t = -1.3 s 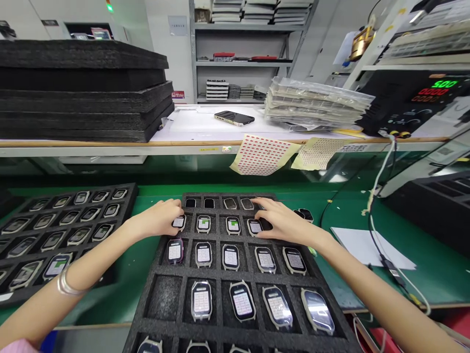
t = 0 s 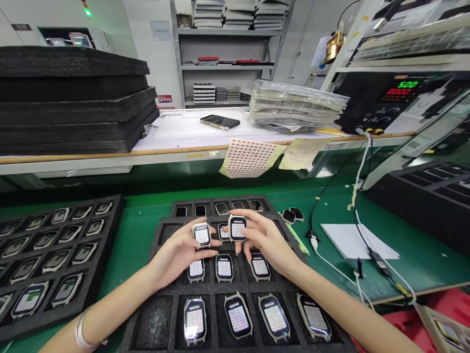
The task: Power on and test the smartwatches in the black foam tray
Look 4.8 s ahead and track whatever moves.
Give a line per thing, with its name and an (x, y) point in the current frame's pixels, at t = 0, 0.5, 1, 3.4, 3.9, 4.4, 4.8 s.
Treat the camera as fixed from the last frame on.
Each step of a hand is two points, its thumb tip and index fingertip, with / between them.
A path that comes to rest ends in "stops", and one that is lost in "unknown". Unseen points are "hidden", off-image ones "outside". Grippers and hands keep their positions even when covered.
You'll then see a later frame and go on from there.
silver smartwatch: (237, 227) (239, 234) (242, 236) (236, 226) (238, 234) stops
left hand: (201, 240)/(210, 218) (207, 229)/(211, 212) (205, 252)/(209, 216) unknown
right hand: (237, 228)/(231, 212) (242, 228)/(233, 217) (245, 229)/(235, 220) (235, 233)/(231, 206) (240, 242)/(231, 214) (238, 246)/(230, 216) (242, 241)/(232, 216)

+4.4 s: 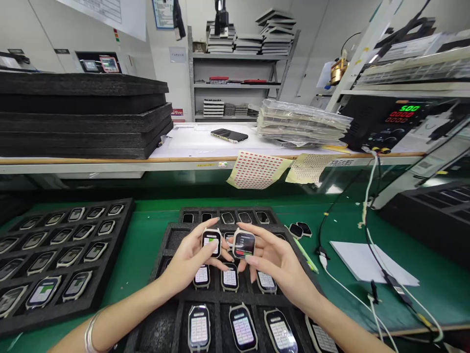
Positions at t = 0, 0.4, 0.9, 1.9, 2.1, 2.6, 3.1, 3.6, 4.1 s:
silver smartwatch: (211, 243) (212, 242) (209, 245) (178, 238) stops
silver smartwatch: (244, 244) (245, 245) (241, 249) (256, 243) stops
purple smartwatch: (172, 272) (172, 272) (172, 272) (172, 272) (172, 272) (171, 271) (187, 239) (202, 237) (211, 243)
silver smartwatch: hidden hidden hidden (279, 244) (279, 244) (276, 241) (257, 243) (235, 247) (245, 250)
left hand: (219, 241)/(220, 217) (225, 250)/(220, 217) (221, 242)/(223, 223) (183, 244)/(185, 227) (170, 259)/(175, 247) (171, 281)/(171, 264) (187, 255)/(192, 225) (205, 251)/(212, 228) (216, 245)/(221, 227)
right hand: (245, 251)/(238, 223) (249, 247)/(239, 224) (246, 260)/(236, 229) (264, 248)/(256, 230) (280, 248)/(273, 236) (278, 250)/(268, 237) (258, 260)/(244, 224) (234, 258)/(228, 231) (245, 245)/(235, 233)

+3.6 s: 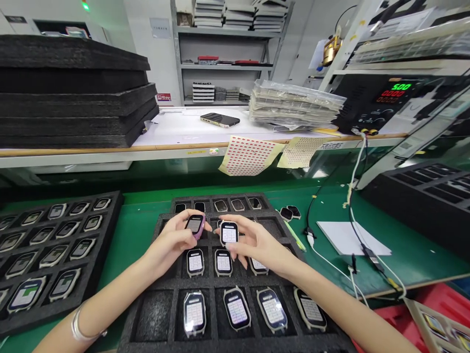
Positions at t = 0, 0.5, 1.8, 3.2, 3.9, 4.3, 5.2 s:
purple smartwatch: (195, 227) (204, 232) (207, 245) hidden hidden (207, 230) (207, 232)
silver smartwatch: (229, 234) (240, 237) (293, 330) hidden (240, 232) (242, 230) (245, 234)
left hand: (199, 240)/(205, 216) (210, 233)/(215, 215) (212, 245)/(218, 222) unknown
right hand: (228, 244)/(222, 218) (239, 231)/(229, 220) unknown

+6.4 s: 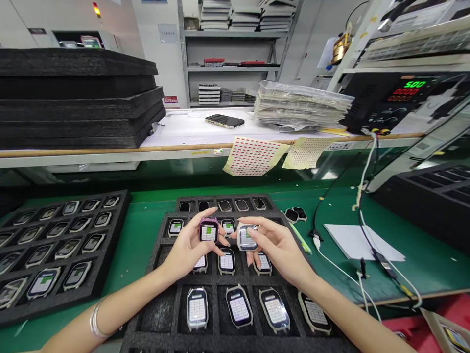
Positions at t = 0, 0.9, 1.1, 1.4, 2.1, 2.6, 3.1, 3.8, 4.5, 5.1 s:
purple smartwatch: (209, 230) (205, 232) (186, 235) (173, 255) hidden hidden hidden (170, 259) stops
silver smartwatch: (248, 236) (250, 237) (269, 225) (270, 228) (269, 229) (269, 229) hidden hidden hidden hidden
silver smartwatch: (201, 262) (201, 262) (201, 262) (201, 262) (199, 260) (205, 246) (209, 224) (215, 239) (216, 240) (213, 241)
silver smartwatch: (290, 260) (290, 260) (290, 260) (290, 260) (287, 261) (286, 238) (247, 231) (256, 233) stops
left hand: (220, 237)/(217, 208) (217, 243)/(210, 203) (194, 245)/(191, 213) (174, 265)/(179, 246) (196, 269)/(197, 255) (206, 259)/(210, 239) (213, 237)/(218, 216) (223, 246)/(225, 228) (218, 254)/(222, 226) (219, 244)/(221, 224)
right hand: (248, 231)/(239, 220) (248, 250)/(244, 216) (268, 234)/(263, 212) (277, 235)/(265, 218) (284, 267)/(281, 251) (290, 248)/(274, 220) (239, 243)/(243, 219) (254, 224)/(250, 219) (251, 232)/(248, 223) (254, 233)/(248, 221)

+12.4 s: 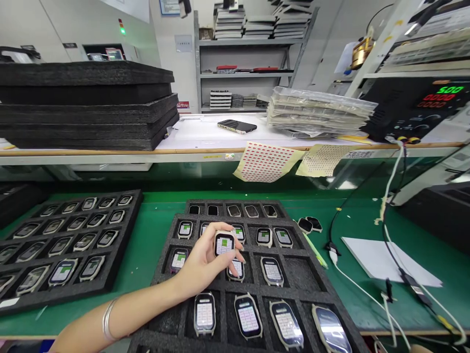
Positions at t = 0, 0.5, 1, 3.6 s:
silver smartwatch: (225, 244) (224, 244) (223, 246) (215, 248)
silver smartwatch: hidden hidden (331, 260) (316, 255)
left hand: (236, 250)/(232, 231) (236, 254)/(231, 229) (238, 254)/(232, 231) (227, 262)/(225, 229)

